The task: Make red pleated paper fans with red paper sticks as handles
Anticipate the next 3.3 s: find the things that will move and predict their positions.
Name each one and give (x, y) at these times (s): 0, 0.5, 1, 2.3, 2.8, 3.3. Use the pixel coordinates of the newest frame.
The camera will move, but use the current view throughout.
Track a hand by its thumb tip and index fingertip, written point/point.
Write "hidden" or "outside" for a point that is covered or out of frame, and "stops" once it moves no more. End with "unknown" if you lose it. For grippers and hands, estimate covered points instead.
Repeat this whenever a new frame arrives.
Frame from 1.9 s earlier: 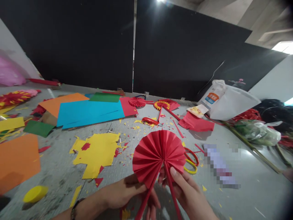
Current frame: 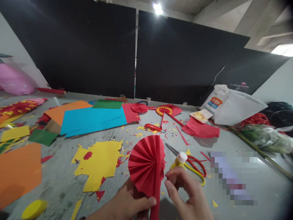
red pleated paper fan with stick handles: (148, 167) (152, 172) (154, 178) (152, 188) (148, 181) (137, 166)
left hand: (159, 205)/(151, 194) (159, 211)/(155, 190) (149, 194)/(158, 182) (155, 189)/(154, 189) (156, 196)/(150, 192) (133, 166)/(145, 180)
right hand: (165, 181)/(165, 186) (161, 189)/(166, 200) (156, 184)/(160, 198) (151, 190)/(152, 205) (150, 199)/(152, 217) (157, 191)/(162, 216)

